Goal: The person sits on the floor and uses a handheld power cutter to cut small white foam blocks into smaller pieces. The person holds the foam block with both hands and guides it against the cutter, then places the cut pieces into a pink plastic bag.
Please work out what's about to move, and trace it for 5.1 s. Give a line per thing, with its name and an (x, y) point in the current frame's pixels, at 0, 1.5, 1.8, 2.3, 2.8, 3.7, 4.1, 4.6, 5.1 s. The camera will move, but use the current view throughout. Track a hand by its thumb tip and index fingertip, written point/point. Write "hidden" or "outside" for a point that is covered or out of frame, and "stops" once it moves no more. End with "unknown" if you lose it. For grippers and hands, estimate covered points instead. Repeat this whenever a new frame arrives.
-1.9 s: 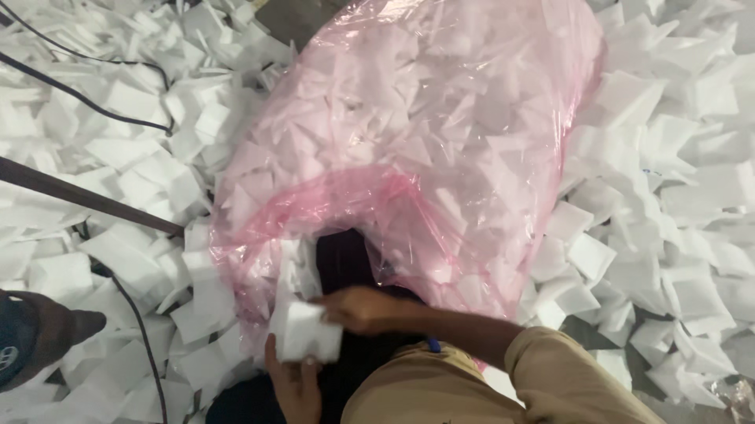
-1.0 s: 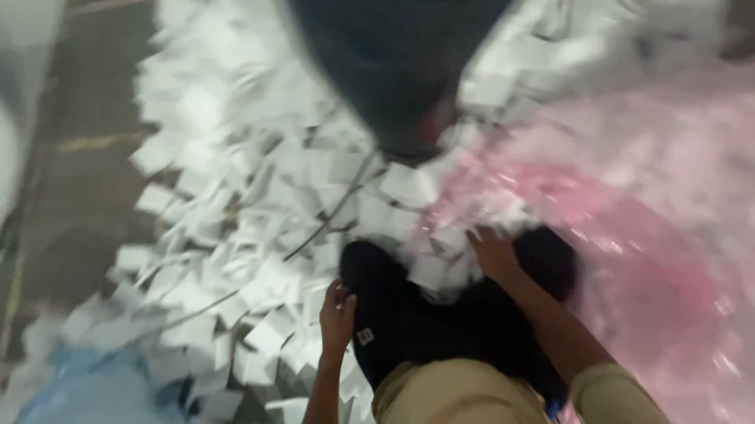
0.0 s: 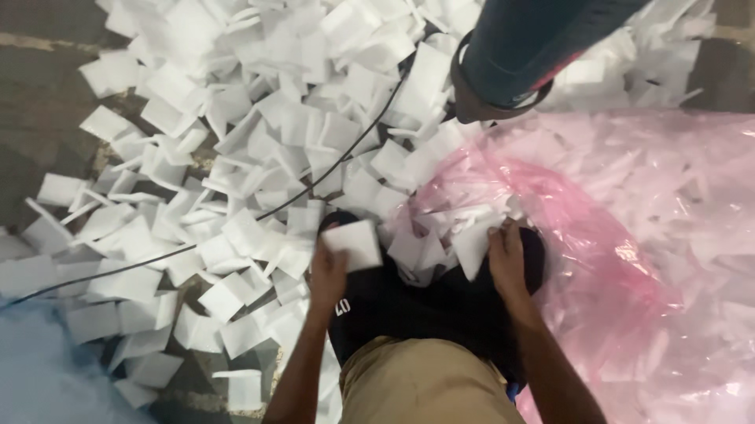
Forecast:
white L-shaped foam piece: (353, 246) (426, 177) (428, 187) (417, 239) (419, 228) (424, 192) (435, 239) hidden hidden
flat white foam square: (473, 246) (465, 161) (462, 164) (449, 239) (452, 240) (450, 190) (459, 235) hidden hidden
left hand: (343, 250)/(327, 227) (434, 165)/(419, 127) (435, 181)/(417, 140) (422, 266)/(407, 212) (426, 223)/(407, 182) (426, 176)/(407, 148) (428, 239)/(412, 209) (321, 265)/(312, 255) (303, 257)/(293, 250)
right hand: (492, 231)/(494, 222) (474, 159)/(460, 145) (471, 168)/(459, 151) (431, 277)/(459, 215) (451, 248)/(456, 210) (451, 208)/(461, 171) (474, 248)/(483, 224) (596, 223)/(591, 217) (444, 269)/(433, 243)

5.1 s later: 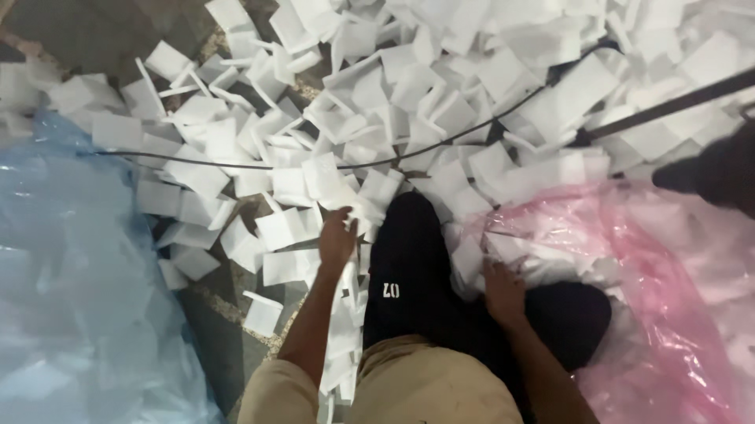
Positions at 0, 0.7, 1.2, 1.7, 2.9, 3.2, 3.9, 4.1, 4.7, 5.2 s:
white L-shaped foam piece: hidden (334, 192) (463, 260) (482, 279) (508, 238) (490, 266) (509, 228) (535, 176) (514, 230) (529, 300)
flat white foam square: hidden (498, 281) (511, 275) (525, 270) (545, 239) (526, 278) (541, 248) (569, 205) (543, 239) hidden
left hand: (358, 218)/(351, 206) (363, 199)/(345, 193) (450, 275)/(450, 246) (484, 291)/(488, 244) (501, 263)/(512, 210) (481, 299)/(497, 243) (522, 226)/(520, 181) (549, 174)/(542, 128) (521, 230)/(519, 186) (462, 300)/(464, 258)
right hand: (486, 286)/(487, 257) (486, 283)/(502, 269) (515, 284)/(534, 261) (534, 299)/(538, 251) (539, 267)/(564, 223) (481, 308)/(544, 261) (554, 253)/(544, 220) (587, 202)/(561, 180) (520, 256)/(556, 219) (573, 302)/(584, 282)

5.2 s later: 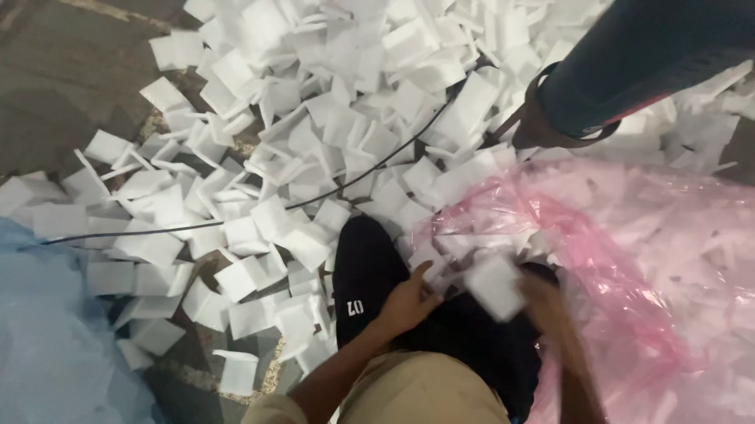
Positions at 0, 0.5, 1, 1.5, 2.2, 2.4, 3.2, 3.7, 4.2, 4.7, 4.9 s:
white L-shaped foam piece: hidden hidden hidden hidden (437, 265) (438, 263) (460, 191) (449, 247) (447, 253) (459, 176) (463, 151)
flat white foam square: hidden hidden hidden hidden (469, 253) (470, 251) (493, 179) (479, 249) (474, 265) (489, 189) (492, 172)
left hand: (438, 299)/(430, 262) (350, 243)/(342, 229) (408, 229)/(416, 211) (410, 230)/(411, 210) (438, 268)/(433, 238) (443, 269)/(435, 234) (466, 180)/(462, 151) (451, 275)/(450, 226) (453, 247)/(443, 219) (469, 161)/(454, 147) (472, 132)/(457, 119)
right hand: (530, 277)/(534, 258) (513, 260)/(509, 252) (456, 259)/(452, 239) (474, 256)/(471, 241) (472, 267)/(479, 239) (470, 271)/(477, 241) (509, 181)/(495, 158) (452, 277)/(490, 232) (466, 269)/(484, 234) (508, 190)/(481, 177) (510, 157)/(479, 151)

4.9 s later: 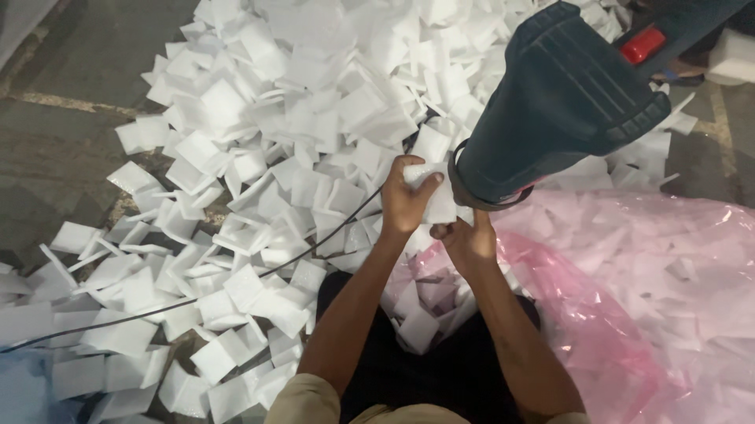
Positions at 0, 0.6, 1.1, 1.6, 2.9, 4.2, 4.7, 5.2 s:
white L-shaped foam piece: (433, 194) (458, 296) hidden hidden hidden hidden hidden hidden
pink plastic bag of foam: (631, 306) (631, 306) (631, 306) (631, 306) (631, 306) (676, 337) (657, 328) (654, 308)
left hand: (438, 176)/(422, 165) (458, 296)/(441, 272) (438, 359)/(425, 323) (413, 386)/(410, 353) (460, 411)/(446, 376) (429, 418)/(417, 385) (435, 408)/(424, 374) (434, 398)/(422, 364)
right hand: (479, 194)/(449, 191) (470, 316)/(486, 277) (567, 305)/(570, 291) (539, 359)/(535, 347) unknown

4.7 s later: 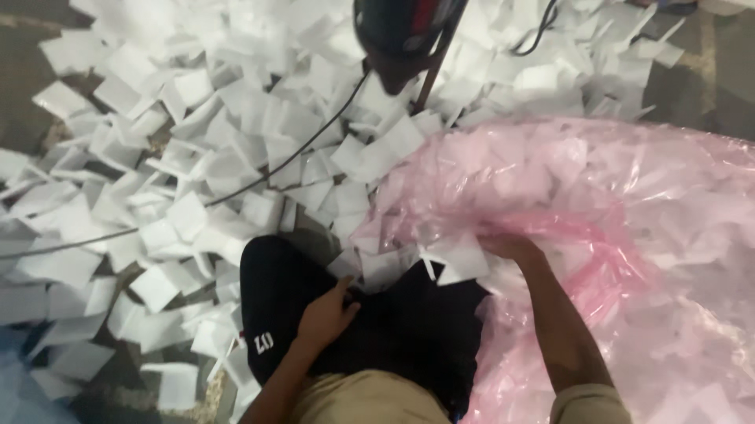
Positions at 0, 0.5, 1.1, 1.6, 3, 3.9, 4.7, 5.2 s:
white L-shaped foam piece: hidden hidden hidden hidden hidden hidden (248, 231) (278, 258)
pink plastic bag of foam: (590, 253) (574, 241) (530, 242) stops
armful of white foam pieces: hidden hidden hidden (276, 109) (317, 98) (372, 171) (257, 185) (235, 178)
left hand: (356, 307)/(350, 277) (354, 297)/(347, 267) (313, 263)/(302, 242) (211, 192)/(198, 180) (241, 51)/(245, 64) (349, 194)/(358, 183) (281, 263)/(268, 253) (284, 265)/(259, 254)
right hand: (522, 206)/(525, 203) (489, 180)/(500, 176) (417, 295)/(426, 271) (340, 135)/(351, 112) (409, 48)/(415, 36) (397, 149)/(404, 133) (407, 268)/(413, 255) (430, 238)/(442, 216)

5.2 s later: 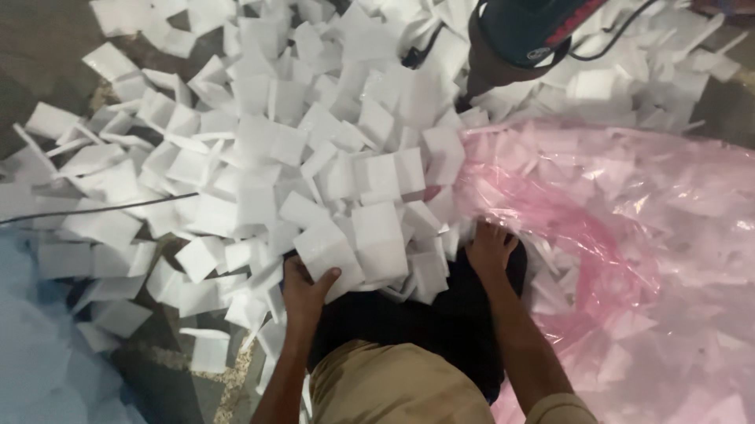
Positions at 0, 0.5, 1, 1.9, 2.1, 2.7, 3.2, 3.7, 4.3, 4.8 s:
white L-shaped foam piece: (329, 259) (356, 259) (434, 239) (432, 220) (436, 194) (433, 171) (424, 225) (421, 206) (431, 124) (432, 209)
flat white foam square: hidden (513, 244) (467, 243) (465, 196) (470, 171) (469, 153) (456, 226) (452, 214) (465, 146) hidden
left hand: (337, 266)/(310, 254) (355, 275)/(339, 254) (423, 258)/(416, 228) (437, 218)/(425, 186) (441, 191)/(430, 161) (448, 174)/(430, 138) (428, 257)/(415, 206) (428, 203)/(408, 159) (442, 111)/(419, 80) (440, 210)/(422, 174)
right hand: (467, 242)/(480, 221) (501, 257)/(507, 245) (475, 275)/(478, 223) (474, 211)/(457, 194) (480, 192)/(463, 175) (476, 170)/(466, 152) (431, 262)/(468, 207) (453, 224)/(456, 191) (483, 132)/(451, 138) (443, 238)/(470, 200)

